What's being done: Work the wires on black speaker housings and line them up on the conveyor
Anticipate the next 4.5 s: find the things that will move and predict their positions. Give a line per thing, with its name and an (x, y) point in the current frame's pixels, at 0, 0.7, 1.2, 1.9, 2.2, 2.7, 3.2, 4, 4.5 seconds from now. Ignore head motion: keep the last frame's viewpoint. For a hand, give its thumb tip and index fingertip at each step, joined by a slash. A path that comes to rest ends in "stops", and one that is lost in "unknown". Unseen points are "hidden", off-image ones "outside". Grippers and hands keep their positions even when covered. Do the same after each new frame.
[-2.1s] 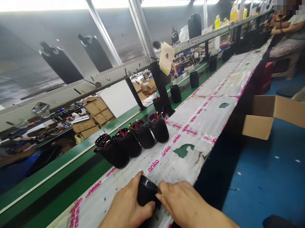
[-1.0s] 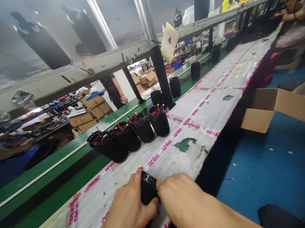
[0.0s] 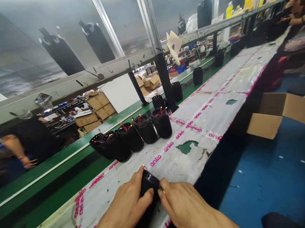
small yellow-handled blade tool: (163, 191) (159, 190) (165, 184) (162, 190) (164, 193) (160, 191) (165, 185) (164, 192) (163, 192)
left hand: (149, 189)/(143, 166) (152, 191)/(144, 169) (151, 190)/(142, 167) (151, 194)/(145, 168) (154, 195)/(147, 169) (154, 193)/(147, 171) (153, 196)/(143, 171) (156, 199)/(145, 171) (156, 200)/(144, 172)
right hand: (162, 192)/(162, 195) (164, 195)/(163, 197) (161, 187)/(162, 193) (163, 193)/(163, 197) (165, 195)/(165, 202) (168, 199)/(166, 203) (164, 187)/(165, 194) (166, 197)/(166, 203) (170, 198)/(166, 198)

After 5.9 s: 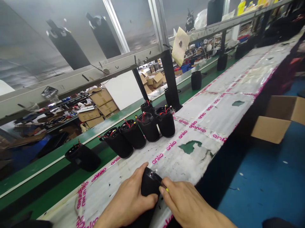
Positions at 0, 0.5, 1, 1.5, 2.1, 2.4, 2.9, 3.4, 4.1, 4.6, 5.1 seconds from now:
small yellow-handled blade tool: (165, 188) (165, 189) (164, 191) (175, 189) (169, 192) (167, 191) (163, 189) (163, 188) (168, 191) (168, 190) (165, 189)
left hand: (152, 195)/(147, 163) (153, 195)/(148, 164) (153, 195)/(149, 163) (155, 196)/(149, 163) (158, 196)/(151, 163) (158, 196)/(151, 163) (157, 194)/(150, 164) (153, 197)/(149, 167) (154, 196)/(148, 166) (157, 197)/(151, 165) (158, 196)/(151, 166)
right hand: (163, 187)/(164, 195) (164, 189)/(164, 196) (165, 191)/(164, 195) (172, 191)/(171, 199) (168, 192)/(167, 196) (167, 193)/(166, 192) (169, 192)/(165, 192) (167, 190)/(165, 190) (168, 189)/(167, 193) (168, 190)/(167, 194) (169, 194)/(167, 195)

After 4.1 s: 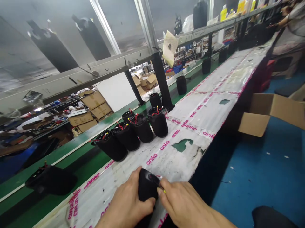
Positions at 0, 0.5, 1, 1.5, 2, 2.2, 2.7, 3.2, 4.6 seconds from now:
small yellow-handled blade tool: (163, 189) (163, 189) (161, 188) (162, 187) (160, 187) (161, 188) (161, 189) (160, 188) (156, 183)
right hand: (163, 187)/(162, 192) (162, 188)/(162, 193) (164, 192)/(162, 193) (161, 187)/(160, 191) (162, 188)/(161, 194) (161, 188)/(161, 193) (166, 193)/(161, 188) (170, 194)/(163, 185) (169, 202)/(165, 202)

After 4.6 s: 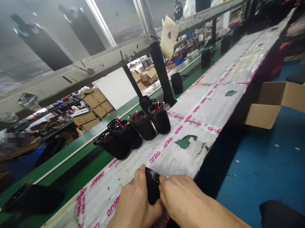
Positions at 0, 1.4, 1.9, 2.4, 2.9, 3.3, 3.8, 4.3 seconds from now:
black cylindrical speaker housing with wires: (152, 189) (120, 201) (121, 204) (121, 207) (115, 208) (113, 206) (114, 206) (112, 208)
small yellow-handled blade tool: (159, 184) (137, 200) (141, 197) (139, 199) (143, 197) (129, 196) (130, 197) (129, 200)
left hand: (156, 195)/(146, 167) (131, 201)/(111, 172) (130, 205)/(115, 174) (133, 203)/(110, 179) (121, 202)/(106, 176) (122, 203)/(107, 176) (124, 203)/(107, 178) (122, 205)/(104, 180)
right hand: (173, 204)/(169, 204) (142, 199)/(136, 202) (145, 198)/(141, 200) (148, 206)/(142, 203) (144, 201)/(139, 205) (139, 200)/(133, 202) (141, 201)/(134, 201) (139, 206)/(133, 204)

